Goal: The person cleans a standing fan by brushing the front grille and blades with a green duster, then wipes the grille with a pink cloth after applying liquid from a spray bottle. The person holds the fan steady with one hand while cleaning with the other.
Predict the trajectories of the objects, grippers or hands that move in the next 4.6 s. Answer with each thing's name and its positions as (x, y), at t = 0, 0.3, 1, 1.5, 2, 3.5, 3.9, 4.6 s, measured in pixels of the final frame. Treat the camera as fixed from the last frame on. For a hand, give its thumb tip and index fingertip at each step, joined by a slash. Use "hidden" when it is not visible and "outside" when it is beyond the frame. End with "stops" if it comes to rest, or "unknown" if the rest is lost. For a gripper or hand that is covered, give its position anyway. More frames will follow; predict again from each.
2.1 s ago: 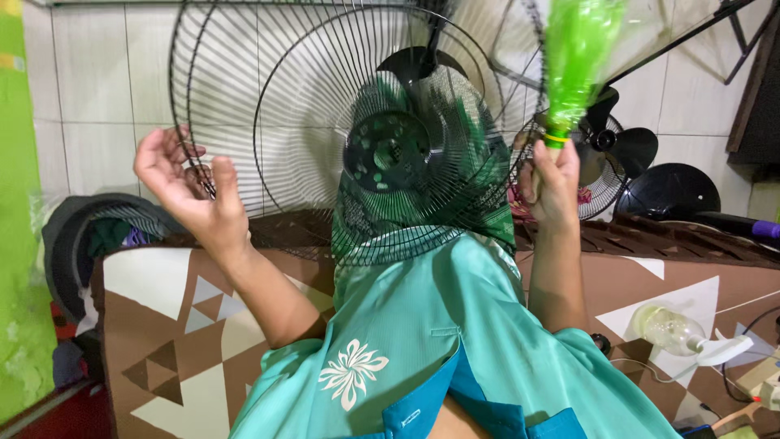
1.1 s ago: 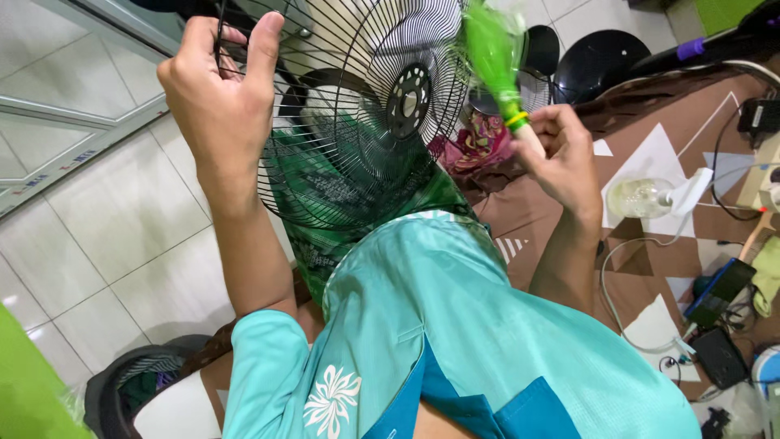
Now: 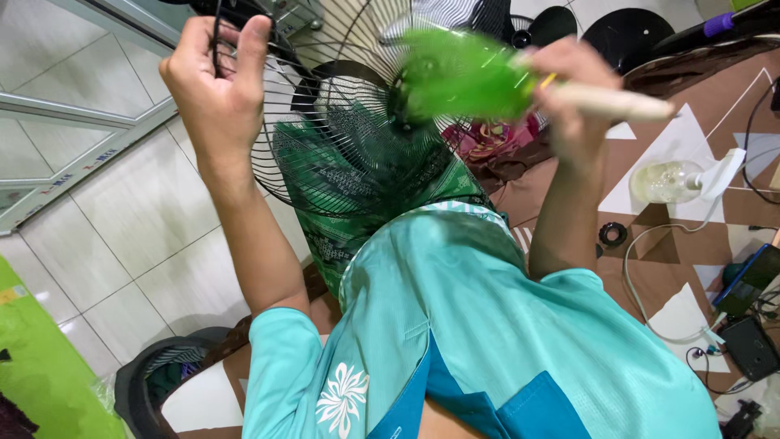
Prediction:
black wire fan grille: (378, 91) (370, 79) (372, 79) (382, 78) (390, 82) (380, 95) stops
green duster with wooden handle: (512, 85) (554, 52) (596, 59) (471, 142) (434, 150) (641, 59) (493, 116) (520, 117)
left hand: (259, 26)/(243, 45) (231, 32)/(216, 64) (258, 69)/(214, 28) (271, 54)/outside (291, 54)/outside (298, 67)/outside (305, 66)/outside (301, 83)/(204, 6)
right hand: (539, 89)/(530, 60) (567, 57)/(563, 24) (612, 63)/(615, 33) (469, 164)/(464, 134) (454, 170)/(444, 143) (693, 48)/(686, 41) (503, 165)/(505, 139) (516, 157)/(512, 124)

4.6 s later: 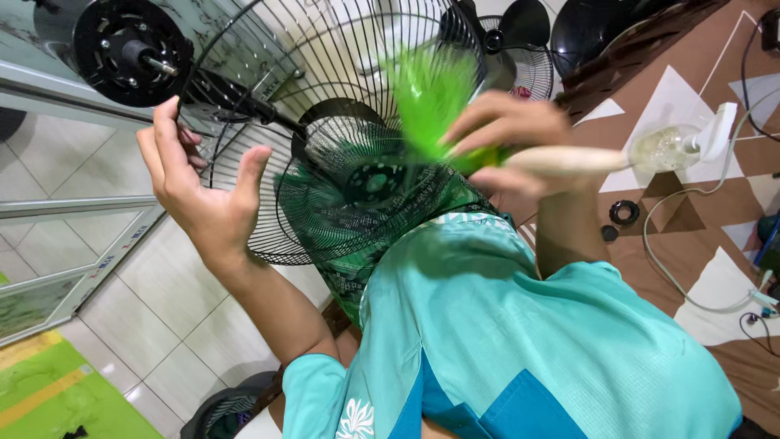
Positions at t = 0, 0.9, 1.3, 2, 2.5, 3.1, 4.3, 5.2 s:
black wire fan grille: (347, 140) (352, 131) (353, 133) (357, 131) (361, 133) (387, 124) (360, 125) (331, 155)
green duster with wooden handle: (473, 140) (551, 51) (511, 127) (558, 65) (575, 70) (558, 93) (549, 64) (431, 165)
left hand: (274, 151)/(182, 109) (274, 143)/(183, 100) (270, 143)/(183, 96) (278, 135)/(193, 91) (235, 88)/(200, 72) (370, 33)/outside (337, 102)/(243, 48) (292, 137)/(203, 97)
right hand: (478, 176)/(467, 147) (564, 55)/(574, 33) (516, 151)/(511, 118) (591, 50)/(588, 43) (596, 62)/(596, 48) (569, 90)/(578, 73) (539, 80)/(560, 38) (459, 166)/(450, 134)

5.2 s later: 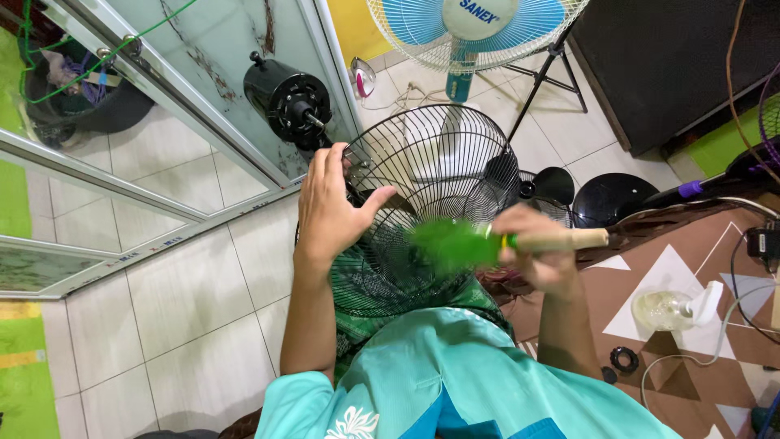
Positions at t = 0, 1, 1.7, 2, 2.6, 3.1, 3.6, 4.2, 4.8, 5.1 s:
black wire fan grille: (414, 213) (416, 203) (420, 199) (430, 197) (431, 198) (446, 191) (447, 188) (447, 192) (441, 184) (443, 185)
green duster with wooden handle: (490, 244) (499, 212) (493, 207) (551, 193) (467, 231) (592, 178) (571, 173) (593, 182) (552, 200) (596, 191)
left hand: (393, 191)/(344, 145) (401, 167)/(351, 124) (405, 167)/(354, 126) (418, 171)/(367, 127) (430, 171)/(382, 123) (429, 171)/(381, 121) (427, 177)/(377, 128) (423, 179)/(377, 126) (413, 165)/(370, 119) (407, 167)/(366, 120)
right hand: (512, 250)/(510, 226) (494, 228)/(512, 216) (488, 220)/(497, 205) (548, 203)/(563, 197) (476, 240)/(473, 215) (581, 184)/(594, 180) (604, 172)/(614, 165) (611, 194)/(620, 181) (567, 221)/(567, 211) (611, 201)/(615, 195)

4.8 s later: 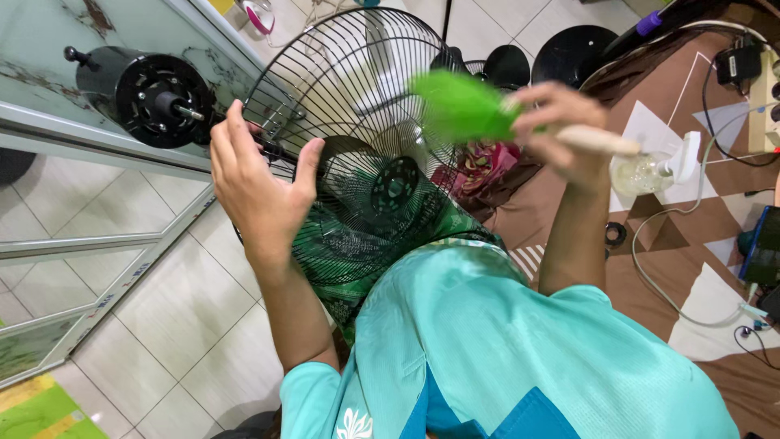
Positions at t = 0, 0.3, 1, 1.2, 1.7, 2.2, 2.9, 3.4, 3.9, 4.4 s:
black wire fan grille: (363, 149) (366, 149) (366, 148) (367, 151) (362, 154) (377, 152) (383, 142) (376, 140) (374, 139) (365, 145)
green duster with wooden handle: (500, 117) (549, 86) (540, 104) (557, 75) (532, 114) (519, 97) (532, 59) (523, 117) (504, 110) (415, 115)
left hand: (322, 138)/(240, 103) (316, 144)/(237, 106) (315, 146)/(234, 110) (318, 143)/(238, 109) (310, 143)/(227, 108) (342, 137)/(256, 99) (358, 115)/(275, 66) (341, 106)/(255, 64) (342, 97)/(259, 54) (334, 90)/(255, 47)
right hand: (523, 138)/(520, 125) (569, 92)/(572, 83) (560, 99)/(560, 89) (601, 83)/(585, 78) (552, 101)/(548, 99) (545, 83)/(537, 85) (558, 68)/(555, 55) (535, 105)/(534, 104) (517, 108)/(516, 107) (413, 170)/(404, 155)

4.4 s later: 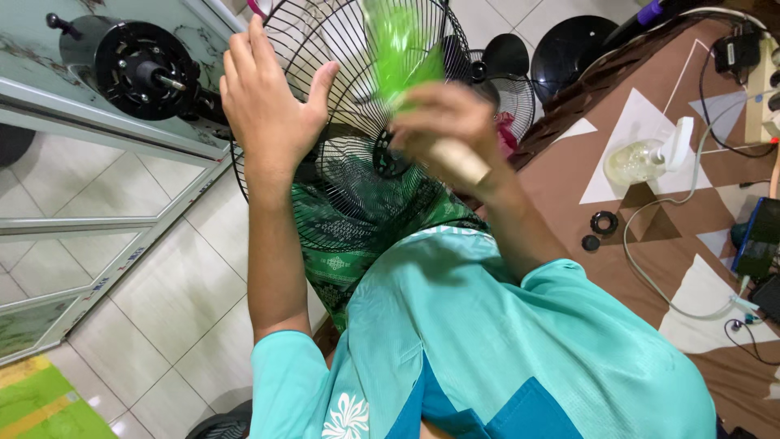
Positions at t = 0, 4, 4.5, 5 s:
black wire fan grille: (363, 124) hidden (341, 150) (326, 132)
green duster with wooden handle: (414, 91) (491, 90) (461, 183) (485, 101)
right hand: (411, 150)/(402, 133) (498, 117)/(500, 99) (461, 174)/(463, 168) (502, 104)/(497, 96)

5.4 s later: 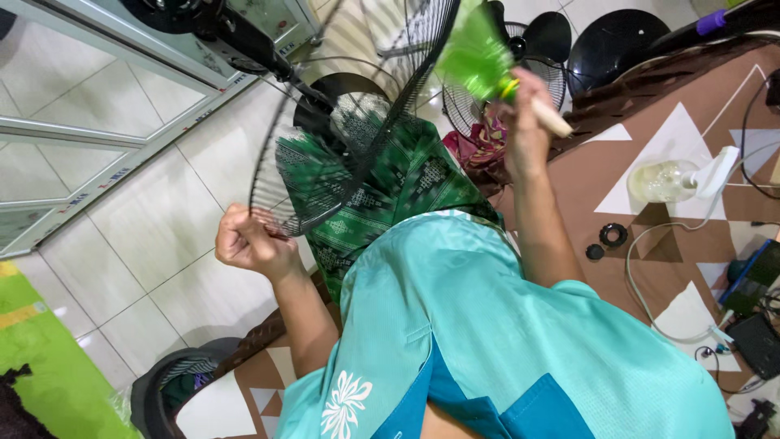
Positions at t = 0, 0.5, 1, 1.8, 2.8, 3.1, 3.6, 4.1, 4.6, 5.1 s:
black wire fan grille: (360, 95) (344, 87) (346, 78) (447, 26) (363, 76) (385, 84) (364, 96) (357, 90) (359, 95) (373, 167)
green duster with wooden handle: (497, 76) (445, 142) (520, 86) (481, 105) (515, 67) (453, 94) (470, 74) (513, 27) (499, 66) (633, 39)
left hand: (245, 212)/(262, 220) (280, 203)/(288, 199) (284, 217)/(283, 214) (441, 180)/(444, 167) (379, 196)/(368, 169) (366, 216)/(355, 184) (351, 218)/(343, 185) (341, 219)/(331, 194) (351, 223)/(339, 198) (358, 258)/(373, 242)
right hand: (520, 85)/(509, 76) (476, 139)/(467, 126) (531, 87)/(531, 79) (484, 116)/(483, 105) (565, 75)/(556, 49) (482, 132)/(482, 107) (497, 69)/(490, 56) (519, 56)/(517, 37) (530, 68)/(521, 56) (641, 56)/(651, 32)

